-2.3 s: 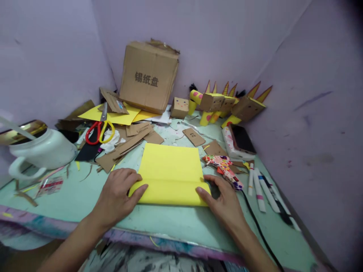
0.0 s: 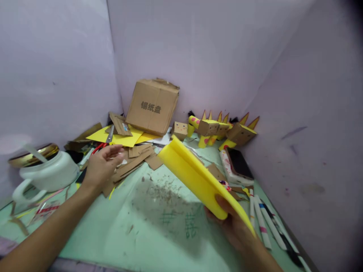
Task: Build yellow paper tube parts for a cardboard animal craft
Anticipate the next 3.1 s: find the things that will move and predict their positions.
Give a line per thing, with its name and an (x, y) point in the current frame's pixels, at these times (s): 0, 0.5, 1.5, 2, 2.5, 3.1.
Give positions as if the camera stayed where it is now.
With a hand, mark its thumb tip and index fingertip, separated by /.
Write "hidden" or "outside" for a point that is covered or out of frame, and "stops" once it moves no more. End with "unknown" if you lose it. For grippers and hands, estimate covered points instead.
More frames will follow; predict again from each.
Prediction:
yellow paper sheet with cardboard tube: (171, 203) (172, 166) (167, 167) (165, 166) (170, 175) (169, 173)
left hand: (128, 154)/(126, 146) (160, 162)/(160, 151) (149, 159)/(150, 149) (167, 175)/(164, 163) (168, 186)/(168, 168) (158, 173)/(165, 161)

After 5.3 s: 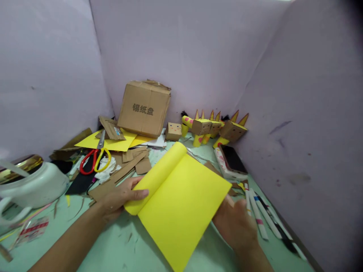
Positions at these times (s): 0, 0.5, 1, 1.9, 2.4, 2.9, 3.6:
yellow paper sheet with cardboard tube: (173, 196) (176, 202) (177, 204) (177, 203) (163, 171) (169, 186) (156, 175)
left hand: (150, 192)/(159, 182) (151, 191)/(162, 180) (154, 190)/(164, 177) (151, 193)/(160, 175) (153, 184)/(152, 167) (141, 201)/(149, 184) (133, 194)/(137, 176)
right hand: (234, 195)/(207, 179) (207, 197)/(199, 189) (208, 205)/(199, 196) (218, 196)/(203, 190) (175, 205)/(177, 187) (193, 211)/(191, 194) (214, 192)/(221, 193)

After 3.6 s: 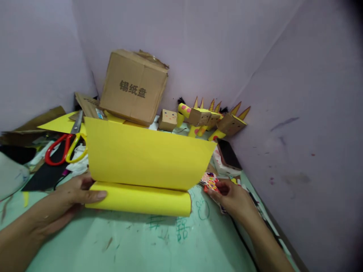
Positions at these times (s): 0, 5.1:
floral patterned hot glue gun: (211, 182) (184, 207)
left hand: (111, 195)/(120, 171) (106, 179)/(116, 177)
right hand: (208, 189)/(213, 190) (182, 222)/(184, 223)

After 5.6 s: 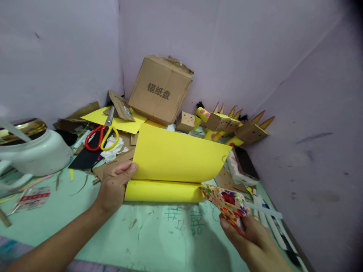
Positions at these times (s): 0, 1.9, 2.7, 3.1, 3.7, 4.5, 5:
yellow paper sheet with cardboard tube: (173, 166) (173, 166) (173, 167) (173, 168) (174, 185) (177, 179) (171, 191)
floral patterned hot glue gun: (229, 203) (261, 207) (226, 181) stops
right hand: (223, 213)/(219, 214) (252, 217)/(247, 213) (208, 204)/(223, 167) (202, 202)/(203, 170) (199, 199)/(203, 175) (201, 199)/(200, 189) (201, 199)/(199, 191)

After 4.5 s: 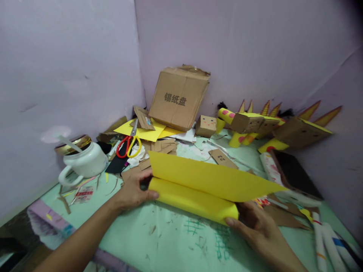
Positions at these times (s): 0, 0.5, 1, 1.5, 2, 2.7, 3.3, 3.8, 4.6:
yellow paper sheet with cardboard tube: (196, 189) (190, 201) (195, 194) (196, 197) (198, 202) (199, 201) (198, 202) (199, 202) (199, 209)
right hand: (226, 215)/(224, 203) (226, 216)/(224, 205) (227, 217)/(223, 204) (231, 227)/(217, 200) (221, 244)/(221, 228) (223, 240)/(219, 229) (223, 236)/(218, 226) (222, 230)/(216, 222) (225, 232)/(220, 221)

